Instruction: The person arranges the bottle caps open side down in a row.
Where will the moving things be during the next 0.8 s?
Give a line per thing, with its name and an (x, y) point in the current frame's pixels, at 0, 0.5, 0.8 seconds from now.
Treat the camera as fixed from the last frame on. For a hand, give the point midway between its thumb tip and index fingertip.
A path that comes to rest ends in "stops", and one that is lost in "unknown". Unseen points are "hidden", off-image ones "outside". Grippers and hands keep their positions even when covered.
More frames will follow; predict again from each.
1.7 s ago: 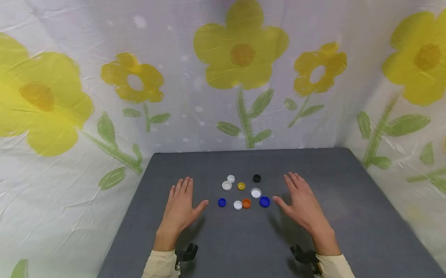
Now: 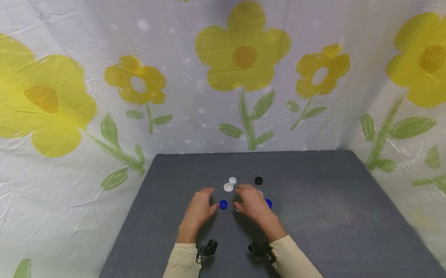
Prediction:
right hand: (231, 197) (225, 204) (223, 205)

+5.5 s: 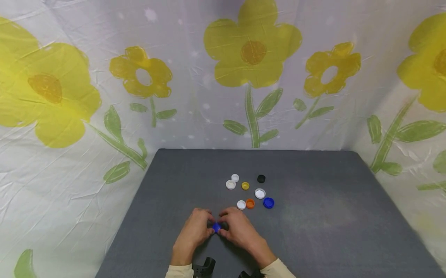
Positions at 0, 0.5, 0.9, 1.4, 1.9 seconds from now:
left hand: (210, 227) (211, 213) (220, 197) (232, 197) (235, 205)
right hand: (214, 226) (221, 210) (234, 194) (239, 198) (239, 204)

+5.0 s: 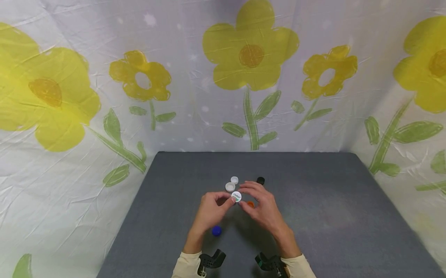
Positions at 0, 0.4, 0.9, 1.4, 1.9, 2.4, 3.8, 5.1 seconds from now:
white bottle cap with green logo: (236, 197) (238, 196) (237, 207) (233, 220) (232, 227) (232, 230) stops
left hand: (232, 198) (232, 196) (231, 208) (227, 220) (226, 226) (224, 228) (243, 203) (244, 202)
right hand: (234, 197) (236, 198) (234, 208) (231, 220) (230, 227) (229, 229) (250, 204) (247, 202)

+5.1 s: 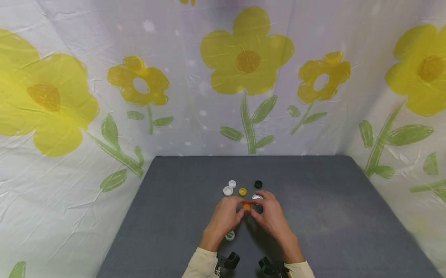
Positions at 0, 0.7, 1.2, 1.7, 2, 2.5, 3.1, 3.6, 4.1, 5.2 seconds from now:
orange bottle cap: (247, 206) (243, 210) (243, 206) (240, 201) (239, 203) (242, 203) (246, 214) (247, 230) (246, 236) (246, 237)
left hand: (242, 205) (236, 207) (239, 205) (234, 202) (233, 204) (234, 202) (240, 215) (241, 230) (239, 236) (249, 204)
right hand: (245, 206) (239, 209) (241, 206) (240, 201) (237, 203) (240, 204) (244, 215) (245, 230) (245, 236) (261, 206)

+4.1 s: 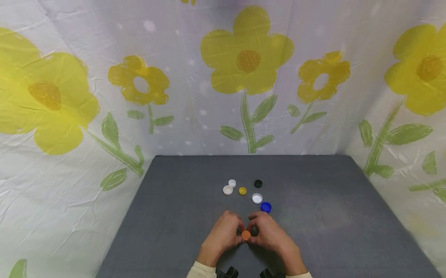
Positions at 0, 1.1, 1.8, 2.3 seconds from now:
left hand: (239, 235) (249, 203) (255, 209) (256, 209)
right hand: (245, 235) (261, 205) (264, 205) (265, 207)

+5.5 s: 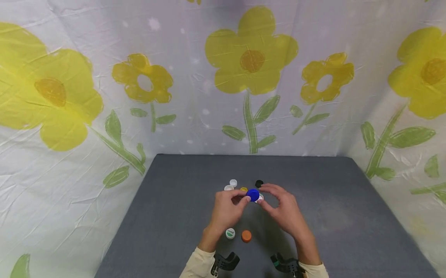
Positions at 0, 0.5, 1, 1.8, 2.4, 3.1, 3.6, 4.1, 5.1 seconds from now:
large blue bottle cap: (253, 195) (252, 198) (254, 198) (265, 213) (268, 229) (266, 234) (265, 236) (265, 236) hidden
left hand: (245, 196) (245, 199) (247, 198) (259, 213) (261, 228) (257, 235) (255, 225) (235, 199) (222, 187)
right hand: (254, 196) (249, 198) (251, 199) (262, 213) (266, 229) (265, 235) (264, 228) (254, 207) (234, 189)

